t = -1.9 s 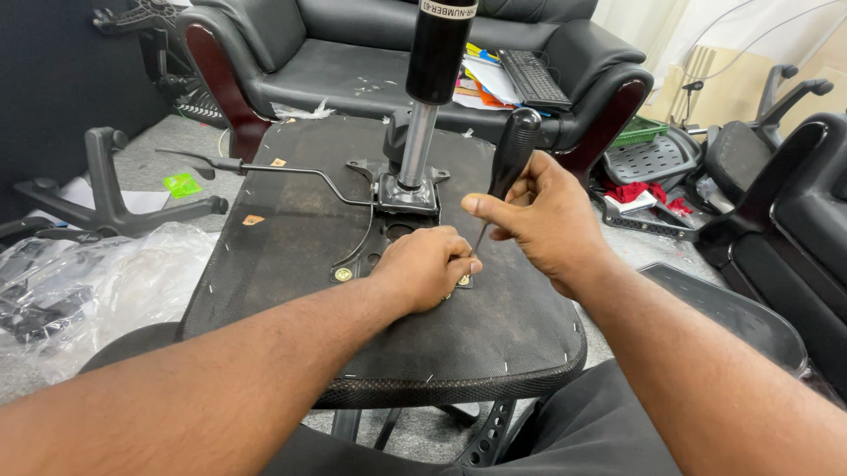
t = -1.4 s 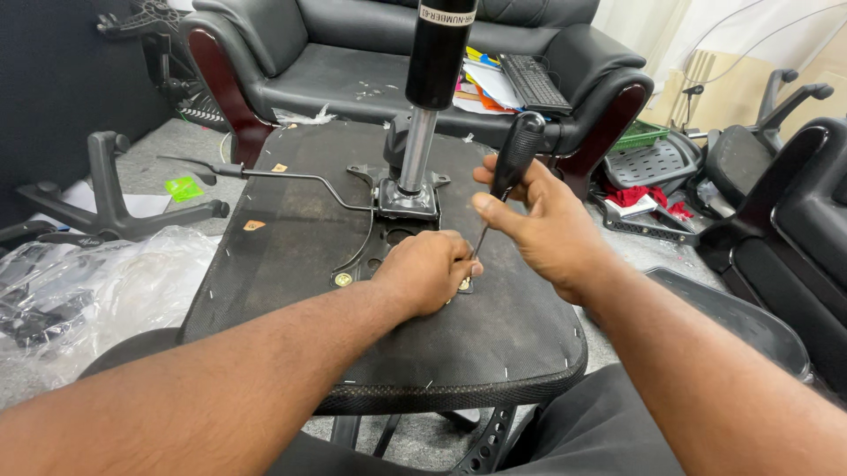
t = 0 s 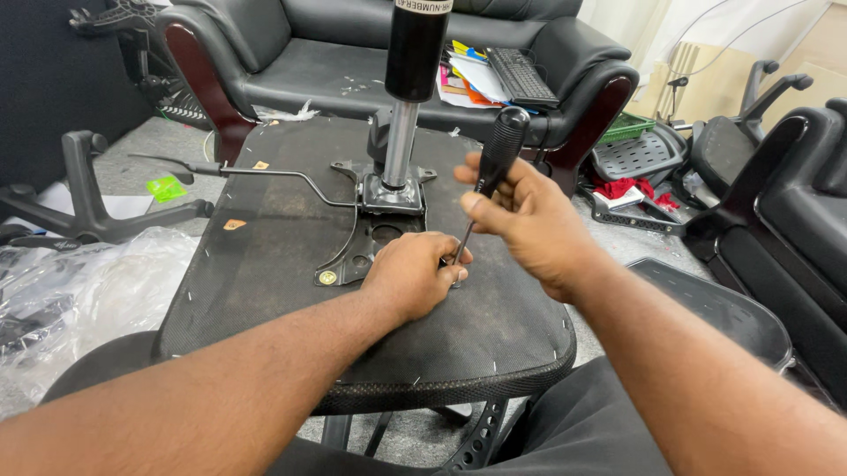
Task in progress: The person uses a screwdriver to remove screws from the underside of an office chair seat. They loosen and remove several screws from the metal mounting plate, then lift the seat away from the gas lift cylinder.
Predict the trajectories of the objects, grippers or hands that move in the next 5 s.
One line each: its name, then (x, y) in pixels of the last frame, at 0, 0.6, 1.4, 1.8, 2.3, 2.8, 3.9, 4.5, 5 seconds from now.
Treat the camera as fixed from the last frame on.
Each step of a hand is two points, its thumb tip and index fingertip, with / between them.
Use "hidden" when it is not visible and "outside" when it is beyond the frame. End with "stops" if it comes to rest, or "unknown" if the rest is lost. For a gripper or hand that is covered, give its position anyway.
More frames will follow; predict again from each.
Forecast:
black-handled screwdriver: (486, 186) (479, 188) (486, 189) (479, 192) (465, 194) (471, 190) (475, 199) stops
right hand: (467, 197)/(471, 164) (458, 204)/(470, 185) (457, 209)/(471, 185) (461, 214)/(472, 192) (468, 214)/(459, 181) (464, 210)/(468, 192) (463, 216)/(456, 170) (467, 207)/(482, 190) (467, 207)/(465, 170)

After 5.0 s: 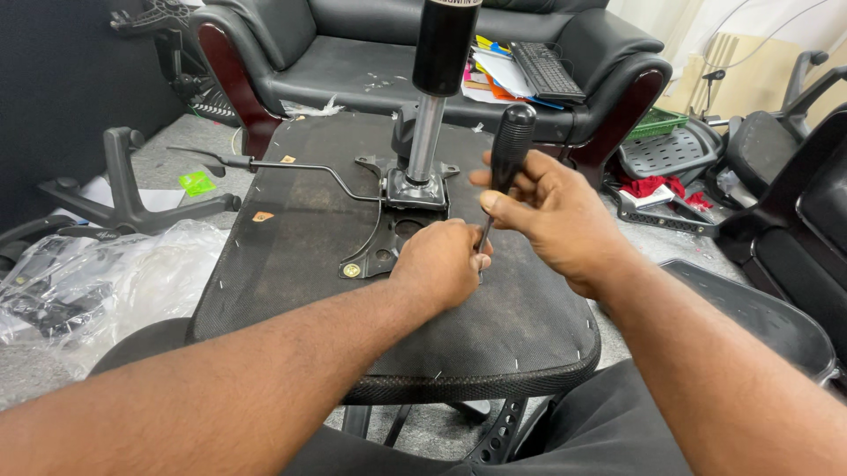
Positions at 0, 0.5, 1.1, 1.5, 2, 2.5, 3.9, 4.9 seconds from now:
right hand: (486, 200)/(485, 162) (495, 207)/(483, 176) (489, 206)/(493, 191) (487, 204)/(487, 173) (484, 209)/(469, 181) (487, 196)/(484, 178) (485, 195)/(476, 166) (494, 197)/(483, 175)

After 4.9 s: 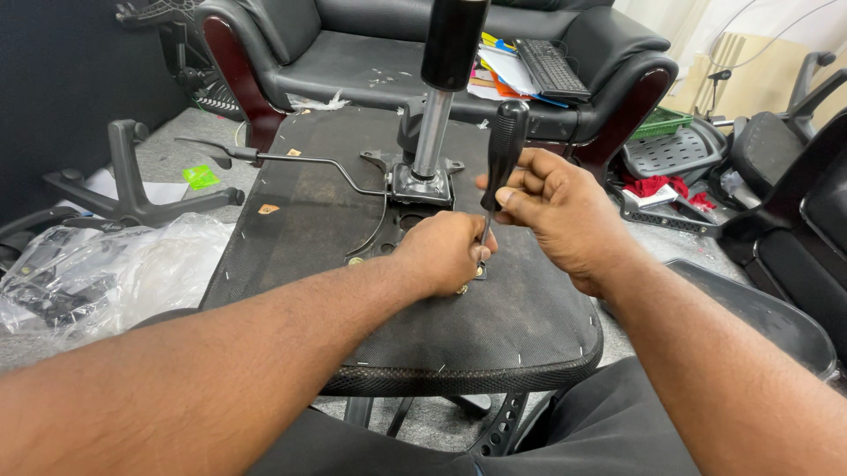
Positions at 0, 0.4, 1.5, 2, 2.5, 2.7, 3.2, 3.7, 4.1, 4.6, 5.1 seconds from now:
right hand: (501, 193)/(490, 170) (497, 191)/(495, 159) (489, 197)/(491, 176) (490, 205)/(483, 176) (483, 205)/(501, 181) (485, 206)/(499, 148) (502, 162)/(505, 95) (499, 166)/(507, 100) (495, 165)/(506, 98) (505, 157)/(507, 98) (501, 161)/(509, 101)

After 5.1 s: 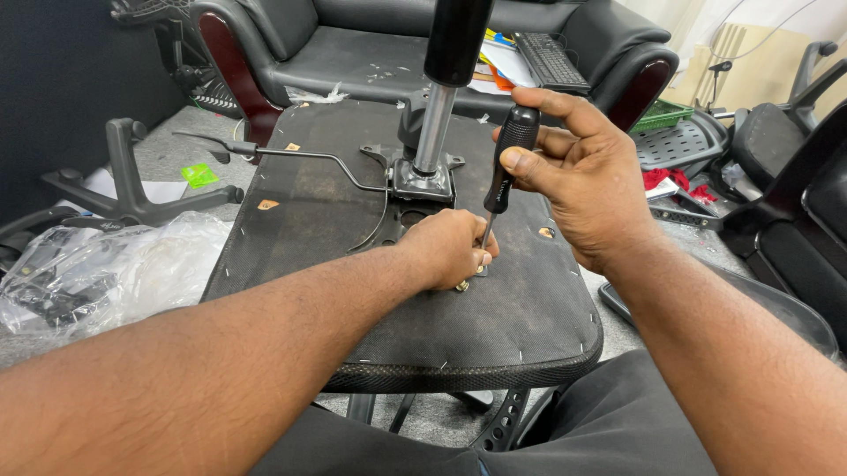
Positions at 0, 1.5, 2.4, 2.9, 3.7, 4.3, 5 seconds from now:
black-handled screwdriver: (502, 182) (502, 184) (502, 181) (510, 176) (515, 176) (519, 174) (525, 172)
small bunch of brass screws: (462, 286) (462, 286) (462, 286) (457, 279) (448, 268) (448, 264) (444, 270)
left hand: (489, 262)/(492, 256) (490, 264)/(490, 259) (487, 256)/(486, 253) (484, 279)/(473, 244) (465, 283)/(451, 266) (457, 279)/(443, 262) (449, 287)/(433, 274)
right hand: (509, 158)/(517, 96) (505, 153)/(517, 95) (501, 175)/(511, 138) (497, 179)/(506, 174) (502, 179)/(511, 171) (505, 178)/(512, 167) (515, 160)/(524, 161)

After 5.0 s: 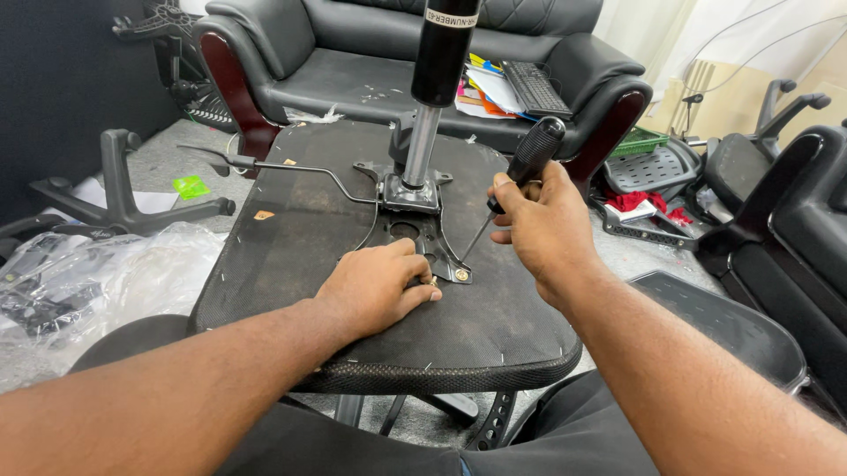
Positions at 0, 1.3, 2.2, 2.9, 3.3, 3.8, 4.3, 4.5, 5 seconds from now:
black-handled screwdriver: (508, 189) (512, 196) (460, 191) (430, 192) (432, 195) (458, 200) (514, 211) (513, 213) (463, 211)
office chair seat with gas lift: (393, 242) (395, 244) (385, 249) (403, 253) (406, 255) (399, 250) (375, 255) (364, 262) (348, 257)
left hand: (437, 298)/(421, 286) (416, 219)/(402, 251) (366, 257)/(356, 243) (407, 285)/(383, 255) (396, 289)/(372, 258) (325, 261)/(329, 241) (288, 220)/(292, 201) (283, 225)/(290, 206) (272, 179)/(262, 178)
right hand: (499, 177)/(507, 179) (497, 187)/(508, 187) (440, 177)/(450, 193) (414, 176)/(413, 187) (420, 178)/(416, 194) (444, 177)/(440, 195) (502, 186)/(506, 215) (500, 189)/(502, 213) (448, 195)/(453, 210)

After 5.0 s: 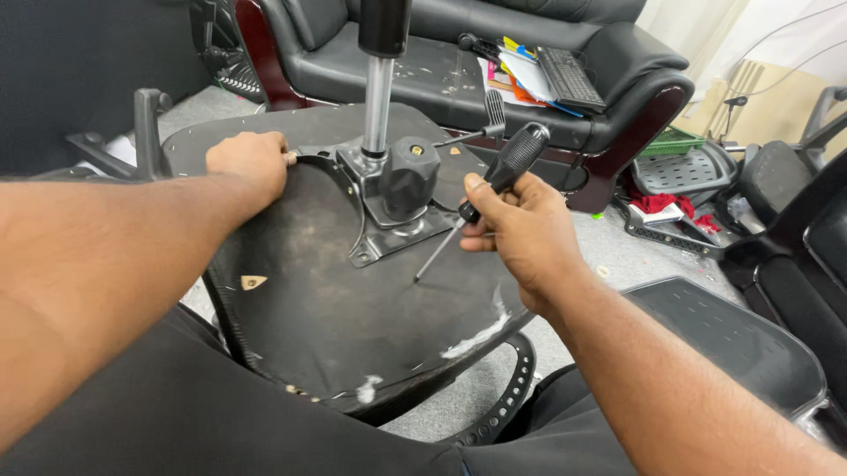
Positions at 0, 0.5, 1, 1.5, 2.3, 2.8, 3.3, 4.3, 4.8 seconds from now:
black-handled screwdriver: (483, 198) (485, 194) (506, 229) (462, 194) (459, 181) (505, 196) (536, 221) (505, 212) (497, 216)
office chair seat with gas lift: (364, 238) (365, 240) (354, 240) (372, 249) (385, 238) (429, 253) (441, 258) (425, 256) (415, 253)
left hand: (294, 154)/(285, 152) (356, 232)/(363, 211) (298, 209)/(281, 194) (247, 179)/(255, 218) (246, 172)/(262, 197) (293, 190)/(316, 221) (309, 191)/(266, 205) (302, 199)/(327, 225) (283, 195)/(259, 208)
right hand: (469, 181)/(473, 196) (470, 170)/(476, 196) (474, 211)/(481, 211) (444, 155)/(441, 140) (429, 143)/(438, 135) (478, 161)/(484, 154) (522, 177)/(511, 168) (483, 169)/(481, 152) (473, 180)/(469, 160)

